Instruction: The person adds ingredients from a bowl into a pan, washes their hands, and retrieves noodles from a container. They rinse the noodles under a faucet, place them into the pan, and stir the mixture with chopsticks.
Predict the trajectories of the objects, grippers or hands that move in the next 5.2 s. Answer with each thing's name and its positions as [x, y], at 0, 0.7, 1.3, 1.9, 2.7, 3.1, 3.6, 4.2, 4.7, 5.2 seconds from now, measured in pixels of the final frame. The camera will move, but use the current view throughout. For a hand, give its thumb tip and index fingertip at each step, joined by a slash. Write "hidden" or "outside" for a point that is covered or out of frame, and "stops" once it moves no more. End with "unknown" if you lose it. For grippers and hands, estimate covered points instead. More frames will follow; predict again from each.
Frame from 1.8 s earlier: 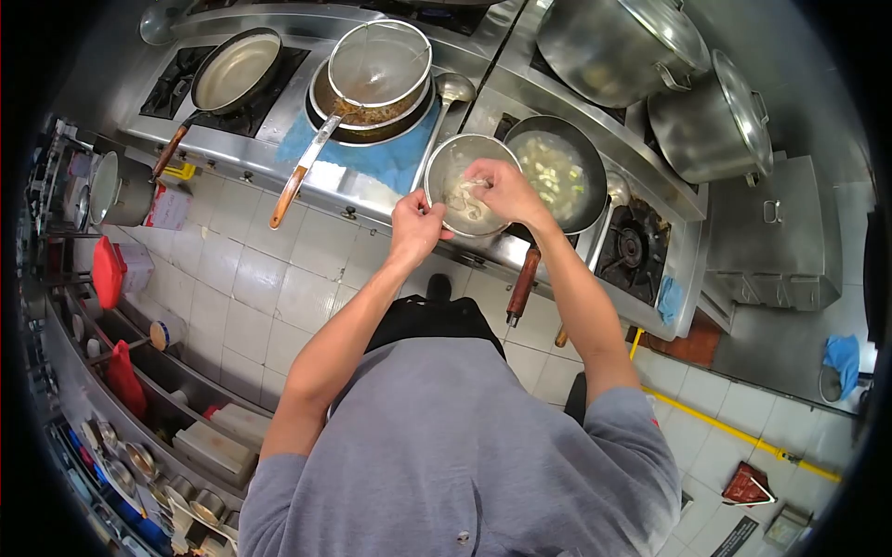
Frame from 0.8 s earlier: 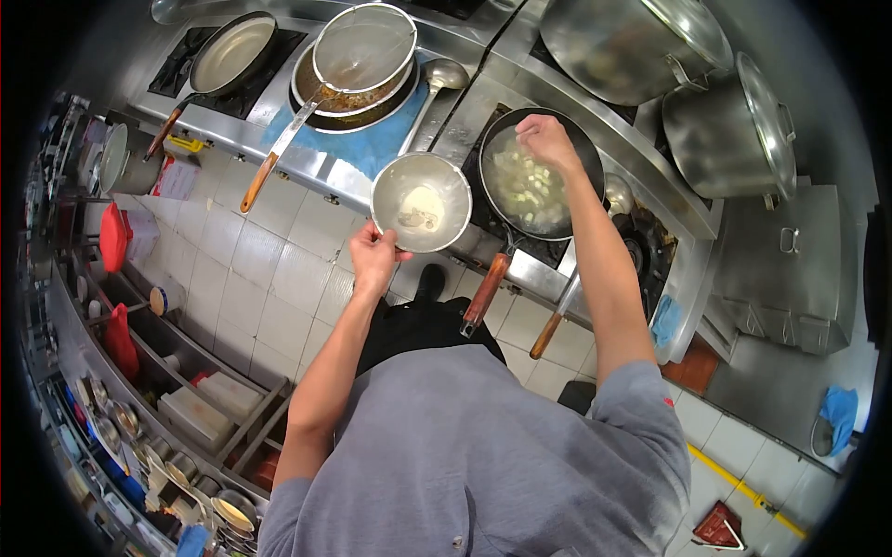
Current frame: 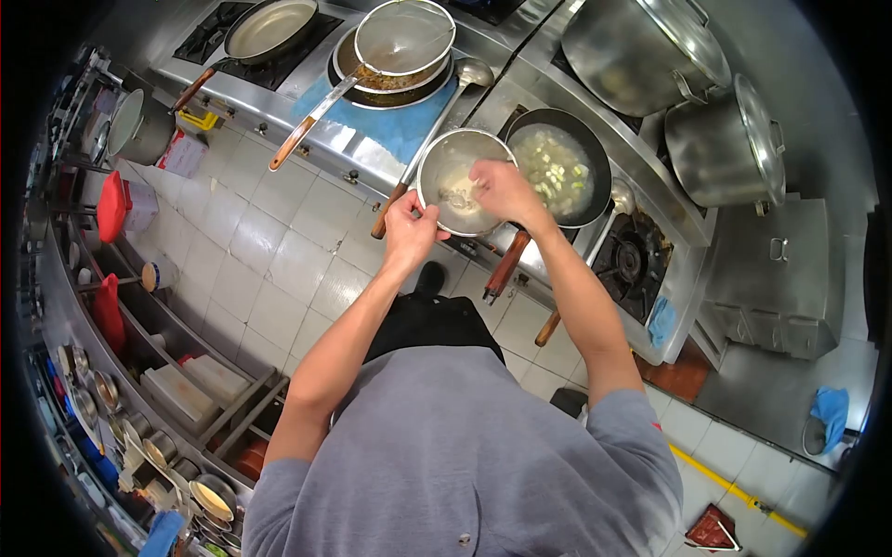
small steel mixing bowl: [466, 182] [480, 196] [488, 164] [475, 173] [407, 254] [455, 338] [547, 522] outside outside outside
marinated food piece: [457, 196] [459, 219] [511, 164] [562, 149] hidden hidden hidden hidden hidden hidden
left hand: [434, 206]/[429, 217] [441, 232]/[441, 236] [467, 192]/[471, 196] [457, 201]/[460, 197] [378, 279]/[380, 277] [428, 346]/[431, 345] [544, 527]/[544, 524] outside outside outside
right hand: [481, 189]/[478, 179] [469, 223]/[465, 209] [509, 169]/[507, 166] [554, 144]/[557, 142] [639, 187]/[641, 185] [615, 463]/[620, 459] outside outside outside outside

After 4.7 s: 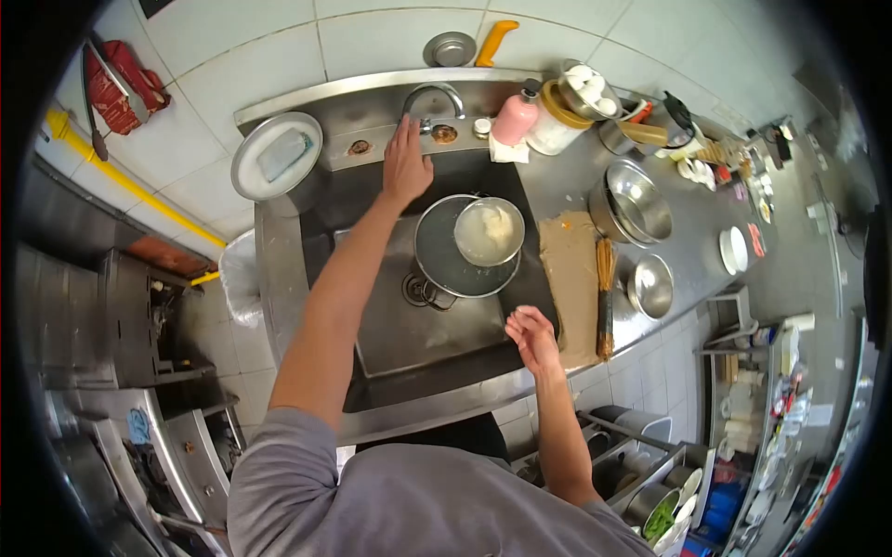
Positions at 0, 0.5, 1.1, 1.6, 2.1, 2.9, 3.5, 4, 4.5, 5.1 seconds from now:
brass stove knob: hidden hidden hidden hidden hidden [221, 480] [221, 480] [221, 480] [221, 480] [251, 556]
left hand: [426, 152]/[417, 124] [428, 147]/[429, 124] [431, 168]/[449, 175] [475, 112]/[468, 127] [472, 160]/[467, 155] [328, 498]/[331, 504] outside outside outside outside
right hand: [521, 314]/[521, 310] [463, 195]/[461, 192] [429, 135]/[430, 145] [477, 180]/[458, 177] [450, 159]/[439, 166] [442, 200]/[452, 210] [112, 215]/[116, 183] [260, 465]/[256, 462] outside/[257, 552] outside/[254, 554]

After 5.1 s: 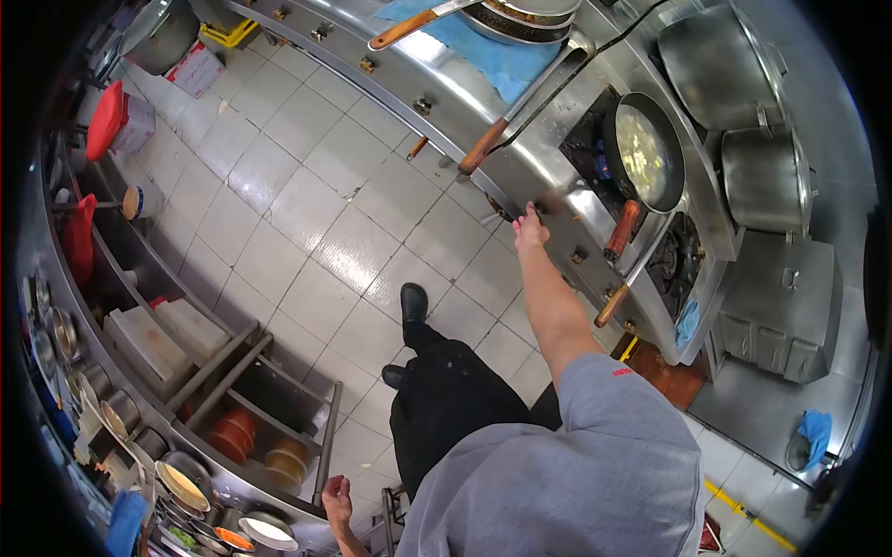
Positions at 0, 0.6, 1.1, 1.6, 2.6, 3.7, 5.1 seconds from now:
left hand: [346, 481]/[342, 478] [337, 477]/[333, 474] [314, 419]/[304, 429] [310, 399]/[302, 396] [348, 504]/[331, 500] [249, 423]/[250, 421] [130, 208]/[130, 210]
right hand: [528, 202]/[529, 211] [521, 231]/[526, 236] [614, 396]/[610, 400] [643, 378]/[649, 373] [530, 381]/[531, 368] [350, 226]/[353, 222] [435, 319]/[440, 317]

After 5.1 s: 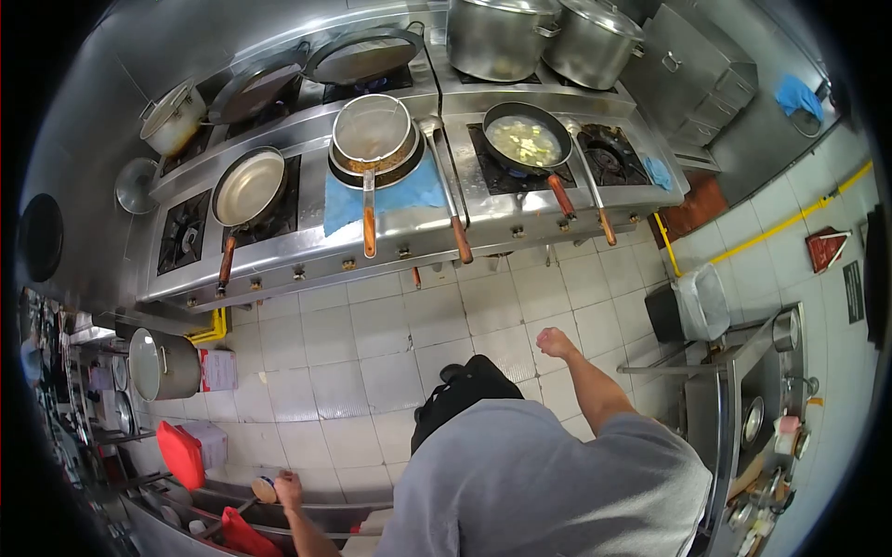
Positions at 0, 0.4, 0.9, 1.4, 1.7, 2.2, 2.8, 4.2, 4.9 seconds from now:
long steel ladle with wooden handle: [443, 184] [443, 184] [452, 175] [479, 170] [457, 176] [433, 193] hidden hidden hidden
left hand: [294, 475]/[294, 477] [408, 495]/[410, 497] [413, 505]/[416, 507] [366, 468]/[368, 471] [367, 466]/[369, 468] [413, 512]/[419, 513] [394, 526]/[396, 526] [405, 525]/[395, 527] [393, 515]/[393, 520]
right hand: [537, 342]/[538, 339] [470, 255]/[483, 244] [452, 215]/[459, 218] [479, 221]/[486, 229] [468, 218]/[473, 205] [415, 254]/[411, 238] [333, 433]/[332, 430] [359, 479]/[360, 476] [361, 495]/[356, 498]

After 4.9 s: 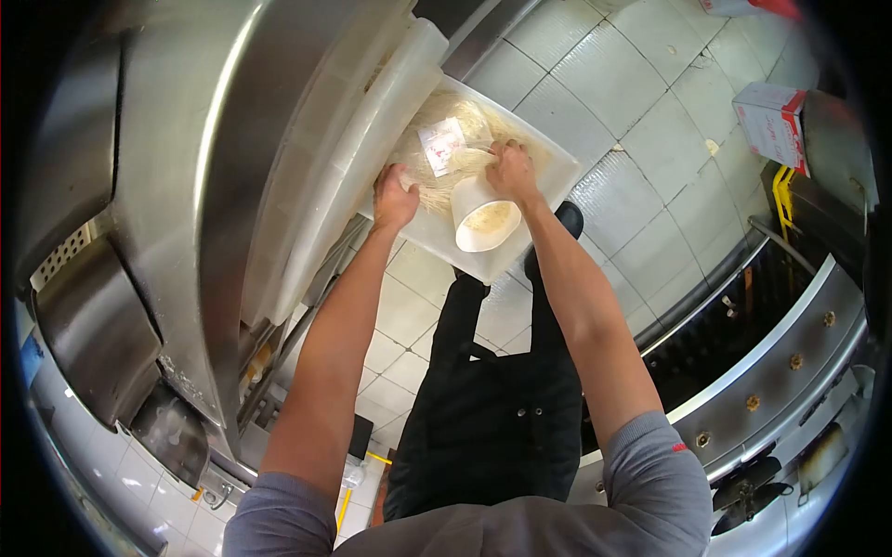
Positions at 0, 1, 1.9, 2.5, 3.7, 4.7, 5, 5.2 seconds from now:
clear noodle bag with label: [449, 148] [454, 139] [451, 142] [452, 140] [460, 148] [496, 147] stops
bundle of dried rice noodles: [431, 189] [431, 189] [431, 189] [431, 189] [428, 174] [437, 246] [482, 260] [479, 263]
left hand: [414, 183]/[405, 168] [412, 165]/[390, 155] [381, 158]/[382, 153] [386, 158]/[395, 166] [420, 172]/[414, 171] [406, 224]/[413, 224] [449, 255]/[433, 234] [475, 245]/[459, 217]
right hand: [496, 168]/[496, 145] [459, 174]/[451, 157] [426, 184]/[402, 161] [428, 176]/[419, 171] [460, 207]/[443, 190] [471, 227]/[471, 208] [488, 230]/[485, 215] [486, 229]/[482, 222]

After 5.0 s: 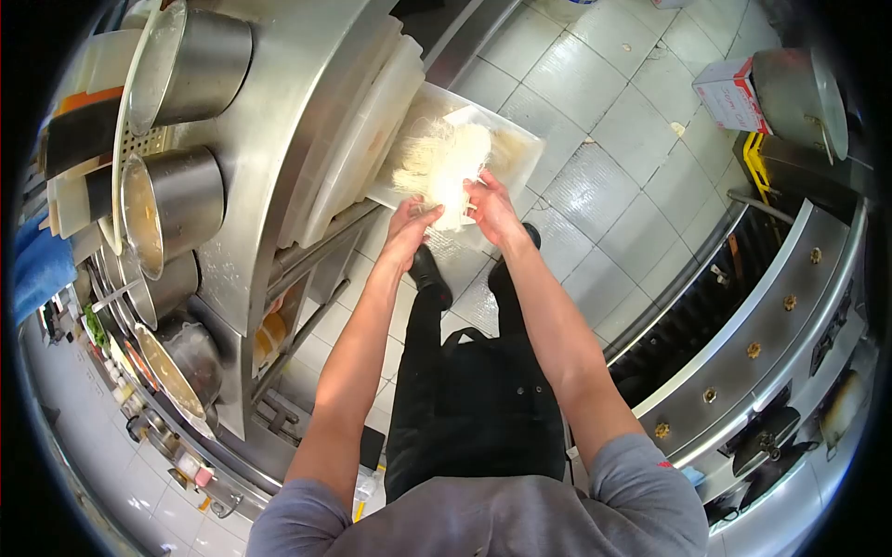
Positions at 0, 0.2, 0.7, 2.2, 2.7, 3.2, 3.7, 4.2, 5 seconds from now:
bundle of dried rice noodles: [452, 170] [451, 174] [424, 184] [444, 178] [449, 176] [516, 176] [471, 181] [466, 183] [473, 169]
left hand: [438, 203]/[426, 195] [456, 192]/[445, 181] [435, 199]/[433, 187] [424, 194]/[422, 177] [417, 183]/[418, 180] [388, 172]/[377, 176] [464, 168]/[453, 161] [448, 167]/[441, 151] [446, 144]/[449, 128]
right hand: [465, 180]/[463, 172] [464, 182]/[461, 179] [441, 180]/[448, 170] [471, 169]/[464, 162] [476, 169]/[476, 161] [514, 172]/[513, 159] [477, 184]/[470, 171] [481, 186]/[475, 171] [472, 174]/[475, 158]

